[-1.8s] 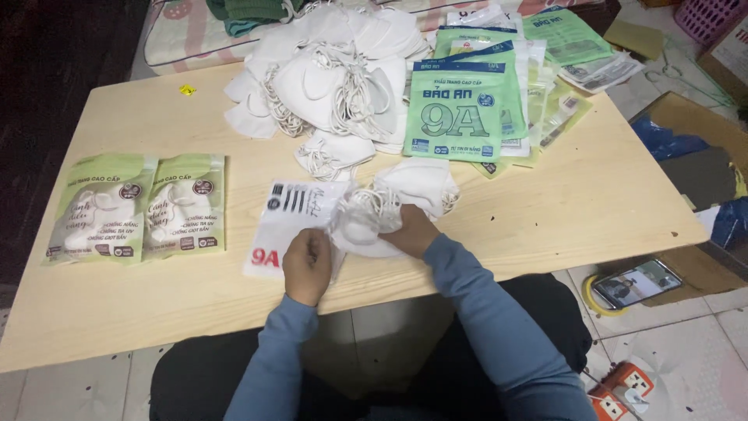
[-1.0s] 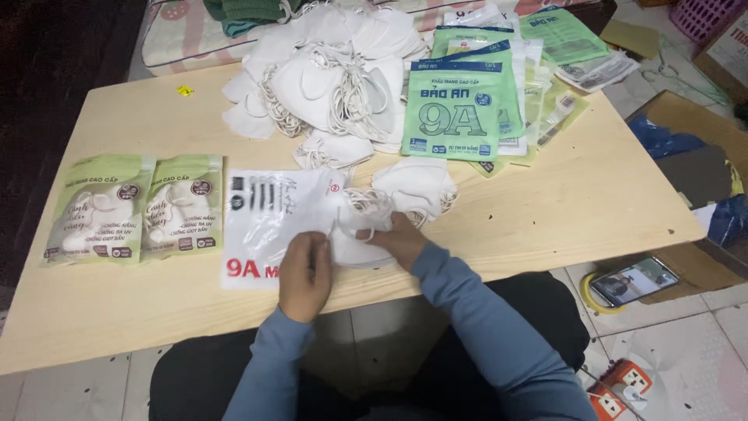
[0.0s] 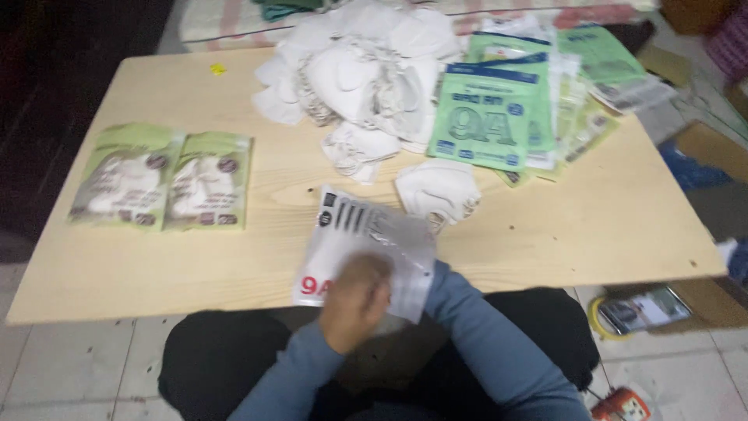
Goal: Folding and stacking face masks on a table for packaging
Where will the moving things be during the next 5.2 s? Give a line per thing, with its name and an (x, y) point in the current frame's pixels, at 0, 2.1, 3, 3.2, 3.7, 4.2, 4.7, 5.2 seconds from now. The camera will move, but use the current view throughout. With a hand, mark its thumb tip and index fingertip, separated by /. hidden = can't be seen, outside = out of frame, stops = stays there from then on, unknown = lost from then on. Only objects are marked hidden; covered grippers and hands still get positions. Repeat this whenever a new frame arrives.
white 9A MASK plastic bag: (366, 255) (134, 154) stops
small pile of white masks: (437, 192) (437, 192) (419, 174) (398, 155) stops
stack of white folded masks: hidden hidden hidden hidden (405, 217) (392, 217) (392, 226) (385, 232)
left hand: (385, 283)/(389, 275) (332, 188)/(333, 174) (348, 199)/(354, 193) (351, 196)/(360, 190) (371, 206)/(375, 191) (360, 204)/(369, 199) (364, 202)/(373, 194) (357, 208)/(366, 198)
right hand: (397, 251)/(397, 226) (481, 237)/(497, 246) (434, 174)/(436, 163) (438, 176)/(438, 167) (417, 195)/(416, 186) (433, 184)/(432, 177) (413, 192)/(411, 189) (435, 187)/(442, 155)

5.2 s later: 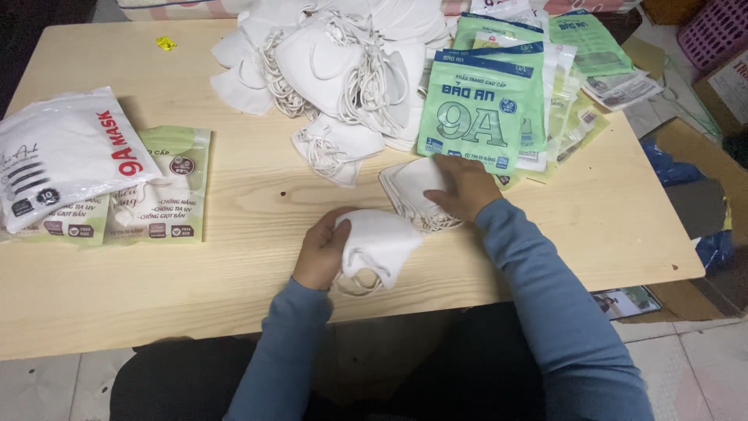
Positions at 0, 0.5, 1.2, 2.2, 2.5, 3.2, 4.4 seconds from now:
stack of white folded masks: (376, 246) (379, 246) (365, 235) (358, 235) (364, 237) (371, 244) (370, 243)
left hand: (345, 219)/(355, 207) (347, 219)/(356, 209) (336, 213)/(347, 201) (327, 216)/(312, 190) (336, 221)/(343, 205) (343, 217)/(351, 207) (335, 211)/(350, 205)
right hand: (429, 192)/(435, 156) (430, 192)/(434, 177) (385, 229)/(389, 227) (435, 188)/(438, 163) (441, 181)/(439, 176) (385, 224)/(386, 222) (389, 230)/(387, 224)

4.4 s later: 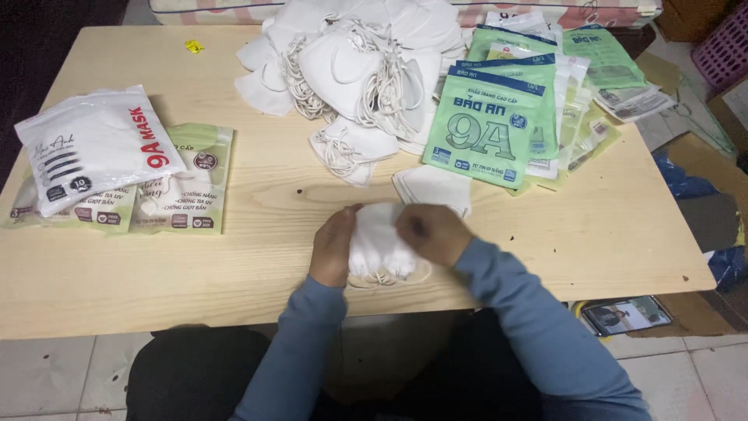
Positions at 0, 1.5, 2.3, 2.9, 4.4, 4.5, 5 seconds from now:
left hand: (349, 209)/(363, 205) (352, 207)/(369, 206) (355, 226)/(365, 213) (344, 206)/(357, 206) (343, 209)/(359, 210) (354, 212)/(359, 209) (349, 223)/(350, 200)
right hand: (399, 231)/(398, 225) (398, 231)/(401, 228) (441, 190)/(443, 188) (405, 222)/(403, 217) (421, 205)/(416, 199) (397, 224)/(395, 216) (431, 198)/(433, 190)

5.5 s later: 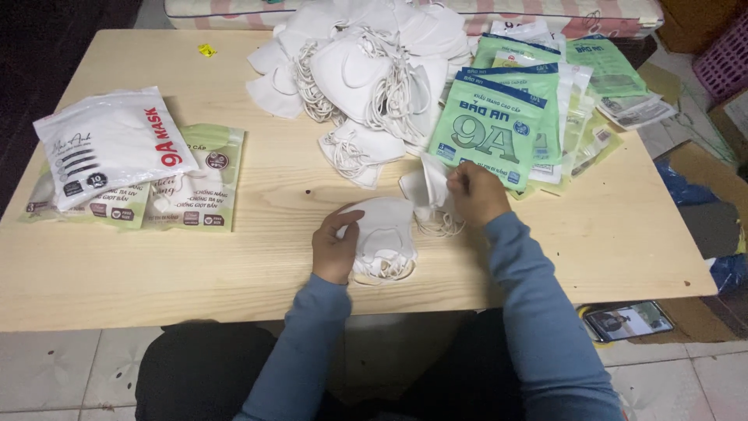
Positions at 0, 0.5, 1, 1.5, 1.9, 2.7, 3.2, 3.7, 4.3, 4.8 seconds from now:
small pile of white masks: (427, 201) (427, 201) (427, 201) (427, 201) (427, 201) (426, 189) (398, 191) hidden hidden hidden
stack of white folded masks: (381, 236) (382, 238) (374, 237) (374, 234) (377, 237) (363, 230) (369, 233) (370, 235) (374, 244) (374, 247)
left hand: (355, 221)/(362, 210) (360, 212)/(361, 205) (351, 213)/(351, 204) (342, 213)/(348, 197) (352, 216)/(362, 207) (320, 207)/(328, 200) (335, 212)/(340, 199) (344, 213)/(355, 204) (353, 221)/(363, 209) (360, 221)/(356, 209)
right hand: (451, 184)/(451, 180) (395, 221)/(391, 215) (436, 200)/(436, 194) (441, 195)/(440, 189) (388, 234)/(389, 229) (420, 210)/(427, 194) (409, 207)/(414, 199) (358, 248)/(361, 233) (388, 225)/(399, 219) (387, 227)/(399, 205)

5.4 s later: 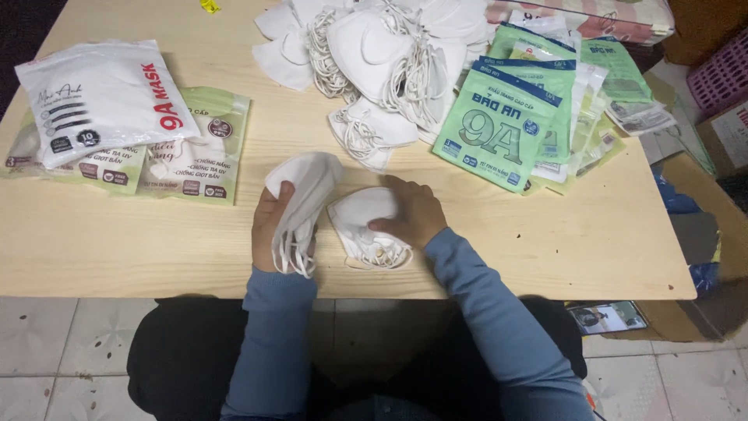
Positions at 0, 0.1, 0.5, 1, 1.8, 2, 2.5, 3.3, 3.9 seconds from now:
small pile of white masks: (368, 225) (372, 224) (437, 193) (445, 181) (445, 181) (445, 181) (444, 194) (467, 183) (449, 185)
stack of white folded masks: (302, 205) (309, 208) (369, 218) (375, 222) (384, 222) (383, 223) (377, 222) (369, 218) (385, 219)
left hand: (288, 180)/(291, 173) (293, 182)/(296, 176) (340, 191)/(343, 181) (355, 195)/(359, 186) (355, 196)/(364, 186) (356, 197)/(363, 187) (352, 197)/(359, 188) (343, 196)/(347, 185) (351, 195)/(358, 185)
right hand: (364, 224)/(383, 178) (366, 225)/(382, 182) (442, 193)/(456, 161) (466, 168)/(466, 160) (408, 201)/(409, 198) (423, 193)/(420, 185) (443, 194)/(455, 167) (466, 168)/(477, 163) (402, 207)/(411, 198)

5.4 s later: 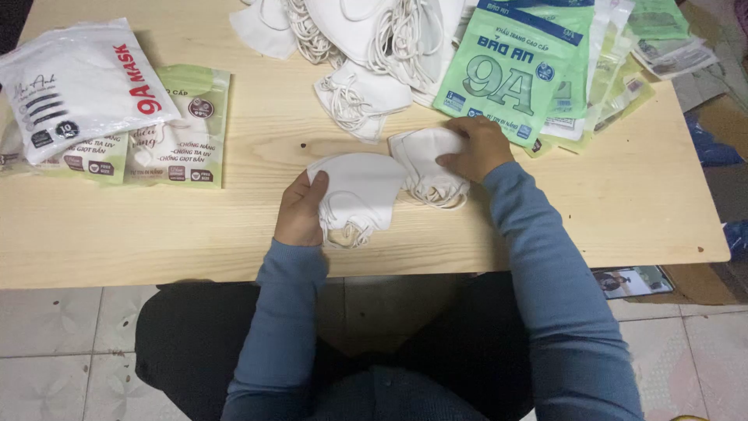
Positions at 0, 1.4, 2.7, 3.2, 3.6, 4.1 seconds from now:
stack of white folded masks: (356, 194) (373, 201) (356, 192) (354, 192) (352, 194) (373, 205)
left hand: (325, 172)/(331, 159) (339, 176)/(351, 164) (323, 169)/(328, 160) (323, 170)/(326, 159) (328, 171)/(334, 159) (346, 177)/(353, 165)
right hand: (443, 160)/(450, 125) (390, 186)/(394, 172) (422, 168)/(439, 126) (449, 133)/(452, 129) (422, 151)/(431, 138) (385, 182)/(390, 173)

